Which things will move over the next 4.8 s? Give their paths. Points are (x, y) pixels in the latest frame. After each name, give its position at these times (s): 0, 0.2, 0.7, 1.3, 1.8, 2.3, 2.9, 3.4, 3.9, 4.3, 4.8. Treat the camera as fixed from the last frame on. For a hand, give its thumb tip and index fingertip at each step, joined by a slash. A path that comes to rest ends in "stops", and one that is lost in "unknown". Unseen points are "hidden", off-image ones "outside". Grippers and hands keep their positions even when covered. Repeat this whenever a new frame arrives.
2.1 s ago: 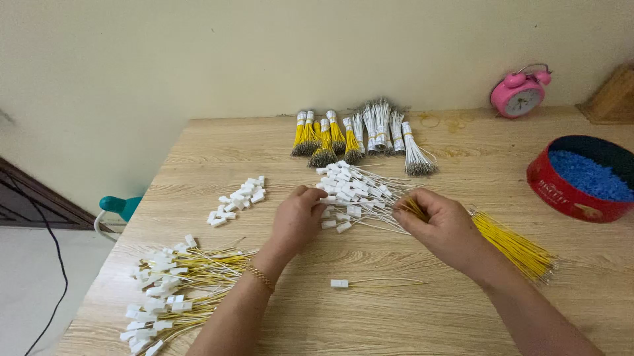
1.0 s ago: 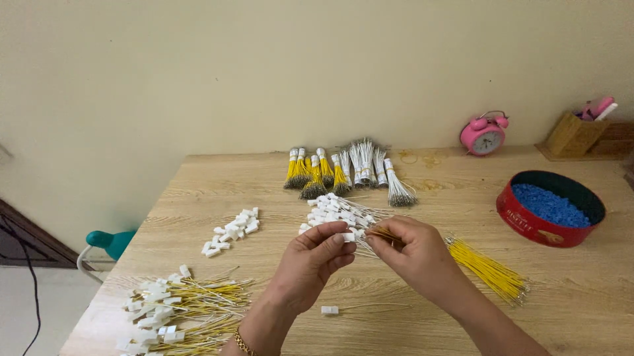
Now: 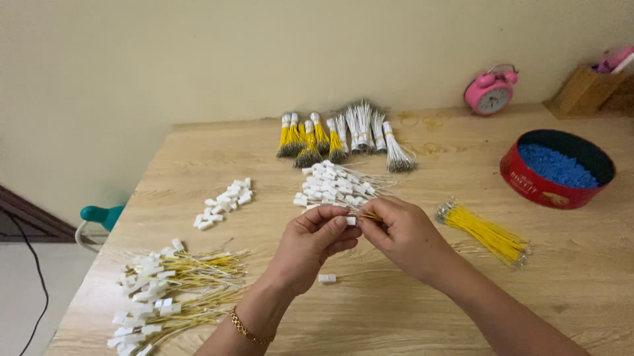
white connector with wire lead: (350, 221) (349, 242) (319, 276) stops
white connector with wire lead: hidden hidden (307, 216) (305, 200) (338, 214) (338, 219) (343, 222) (325, 250) (312, 261) stops
white connector with wire lead: hidden hidden hidden hidden hidden hidden hidden hidden (312, 224) (300, 199) (341, 220)
small bunch of yellow wires: (371, 216) (374, 216) (387, 207) (383, 207) (365, 210) (363, 214) (362, 215) (386, 198) (382, 203) (382, 207) (367, 216)
left hand: (339, 220)/(347, 215) (341, 242)/(347, 237) (307, 219)/(308, 209) (303, 201)/(305, 196) (328, 216)/(335, 208) (328, 219)/(335, 212) (333, 219)/(342, 213) (330, 253)/(333, 250) (317, 227)/(311, 220) (305, 201)/(305, 196) (333, 218)/(341, 213)
right hand: (362, 224)/(369, 221) (368, 225)/(365, 231) (377, 214)/(379, 213) (363, 214)/(364, 213) (355, 217)/(361, 210) (355, 222)/(361, 215) (357, 225)/(361, 220) (383, 200)/(380, 204) (372, 210)/(371, 210) (363, 215)/(360, 212) (359, 224)/(360, 216)

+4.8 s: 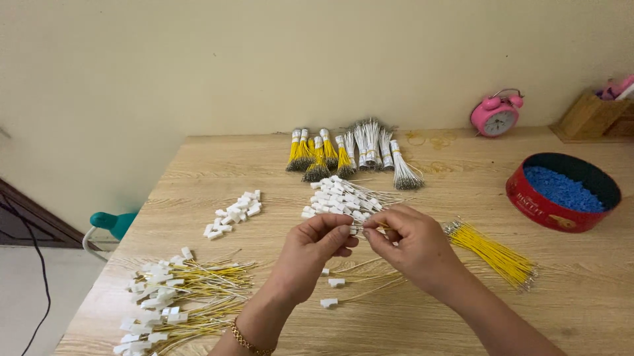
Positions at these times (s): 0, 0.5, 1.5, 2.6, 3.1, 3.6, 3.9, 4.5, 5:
white connector with wire lead: (352, 230) (351, 227) (354, 238) (329, 260) stops
white connector with wire lead: hidden hidden hidden (309, 205) (349, 225) (344, 229) (348, 232) (349, 232) (342, 261)
small bunch of yellow wires: (378, 227) (381, 227) (373, 233) (383, 212) (374, 228) (378, 227) (376, 228) (370, 230) hidden
left hand: (345, 228)/(352, 224) (340, 226)/(347, 222) (346, 234)/(355, 232) (308, 210)/(307, 202) (340, 222)/(349, 220) (330, 214)/(352, 223) (335, 218)/(354, 227) (339, 217)/(359, 224) (324, 222)/(322, 216)
right hand: (370, 235)/(371, 228) (369, 235)/(373, 229) (364, 239)/(369, 240) (379, 220)/(380, 219) (363, 232)/(362, 231) (370, 235)/(371, 229) (365, 236)/(373, 233) (364, 232)/(370, 232) (357, 259)/(352, 263)

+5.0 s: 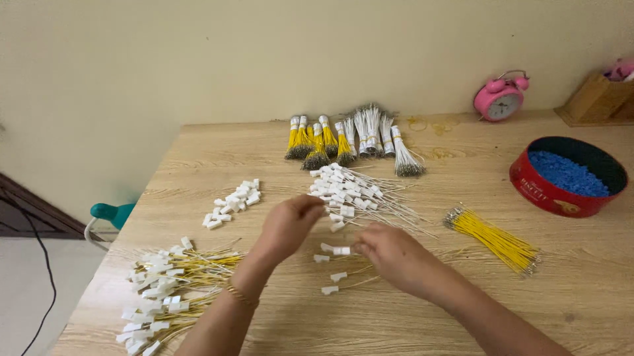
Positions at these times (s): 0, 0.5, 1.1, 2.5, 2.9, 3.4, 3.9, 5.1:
white connector with wire lead: (342, 250) (347, 265) stops
white connector with wire lead: hidden (333, 213) (340, 202) (354, 212) (355, 214) hidden hidden hidden
small bunch of yellow wires: hidden hidden hidden hidden hidden hidden (485, 224) (591, 152)
left hand: (323, 211)/(321, 205) (337, 219)/(332, 212) (338, 208)/(341, 198) (344, 212)/(351, 206) (346, 213)/(354, 209) (338, 227)/(344, 219) (345, 232)/(348, 224) (355, 202)/(359, 196)
right hand: (357, 248)/(352, 252) (375, 218)/(381, 222) (370, 205)/(373, 200) (370, 216)/(376, 214) (366, 214)/(373, 214) (399, 222)/(396, 216) (478, 221)/(487, 215) (573, 161)/(573, 156)

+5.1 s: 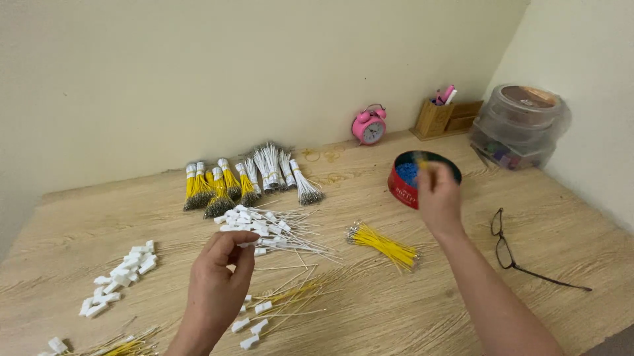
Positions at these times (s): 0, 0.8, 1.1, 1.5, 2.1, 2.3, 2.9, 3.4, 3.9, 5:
white connector with wire lead: (248, 242) (232, 230) (248, 230) (247, 241) (253, 247) (255, 249) (238, 291) hidden hidden hidden
white connector with wire lead: (260, 251) (260, 251) (260, 251) (260, 251) (260, 251) (260, 251) (260, 251) (235, 273) (250, 238) (250, 241)
small bunch of yellow wires: (424, 168) (447, 169) (365, 189) (281, 233) (280, 238) (282, 237) (308, 209) (283, 232) stops
left hand: (251, 247)/(254, 240) (233, 236)/(235, 225) (248, 232)/(250, 226) (235, 242)/(245, 235) (238, 247)/(250, 240) (241, 247)/(252, 242) (237, 286)/(246, 283) (242, 277)/(240, 261) (247, 242)/(249, 235) (242, 239)/(251, 237)
right hand: (415, 177)/(416, 173) (435, 154)/(435, 164) (348, 193)/(349, 191) (264, 247)/(270, 243) (267, 249)/(267, 246) (271, 247)/(274, 247) (297, 203)/(291, 209) (268, 241)/(268, 240) (271, 240)/(272, 239) (265, 239)/(272, 242)

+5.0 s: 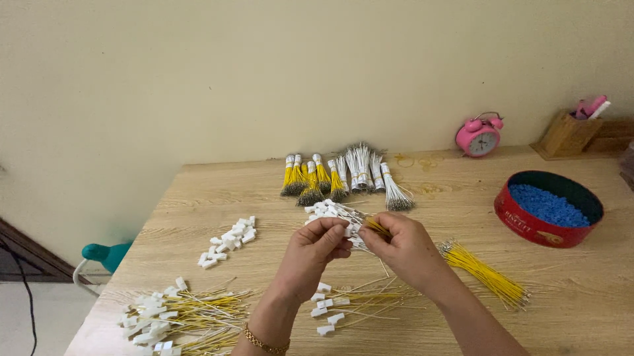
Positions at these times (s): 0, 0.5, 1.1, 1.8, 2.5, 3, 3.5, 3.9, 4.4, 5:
white connector with wire lead: (349, 231) (349, 233) (345, 246) hidden hidden hidden hidden hidden hidden hidden
white connector with wire lead: hidden hidden hidden hidden (308, 223) (347, 242) (346, 244) (342, 232) (344, 238) (346, 240)
small bunch of yellow wires: (377, 227) (374, 228) (377, 222) (383, 218) (385, 226) (370, 239) (373, 227) (377, 235) (375, 233) (368, 236)
left hand: (339, 228)/(346, 228) (340, 229)/(347, 227) (341, 244)/(346, 242) (310, 242)/(312, 233) (309, 228)/(312, 219) (342, 241)/(347, 243) (341, 235)/(346, 242) (337, 234)/(342, 225) (333, 233)/(343, 230) (336, 235)/(344, 231)
right hand: (362, 232)/(367, 236) (362, 235)/(365, 238) (365, 230)/(372, 243) (375, 225)/(373, 222) (369, 234)/(369, 233) (356, 245)/(355, 246) (361, 233)/(358, 238) (360, 242)/(361, 244) stops

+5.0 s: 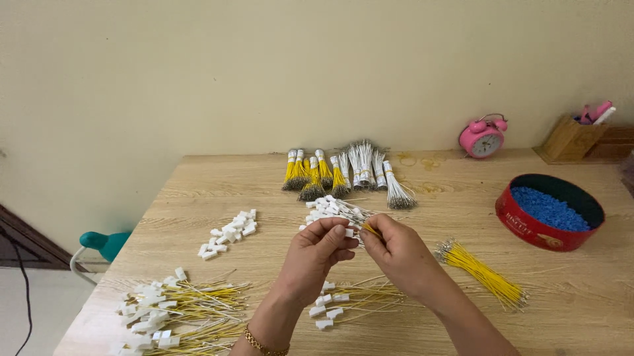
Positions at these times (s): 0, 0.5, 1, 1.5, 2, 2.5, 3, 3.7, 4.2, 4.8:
white connector with wire lead: (349, 232) (351, 236) (328, 290) hidden hidden hidden hidden hidden hidden hidden
white connector with wire lead: hidden hidden hidden hidden (306, 225) (336, 238) (343, 243) (336, 235) (341, 238) (344, 249)
small bunch of yellow wires: (371, 229) (368, 232) (402, 199) (381, 219) (365, 226) (355, 237) (364, 233) (372, 233) stops
left hand: (339, 227)/(347, 224) (340, 230)/(349, 231) (334, 278)/(334, 276) (320, 235)/(325, 225) (304, 229)/(304, 222) (329, 239)/(332, 235) (334, 241)/(338, 242) (326, 235)/(334, 226) (329, 237)/(337, 230) (337, 249)/(343, 245)
right hand: (363, 236)/(368, 237) (360, 240)/(366, 241) (396, 206)/(387, 203) (369, 225)/(367, 223) (355, 234)/(354, 235) (345, 242)/(347, 240) (354, 238)/(351, 239) (361, 240)/(364, 237) (359, 242)/(362, 242) (359, 237)/(360, 244)

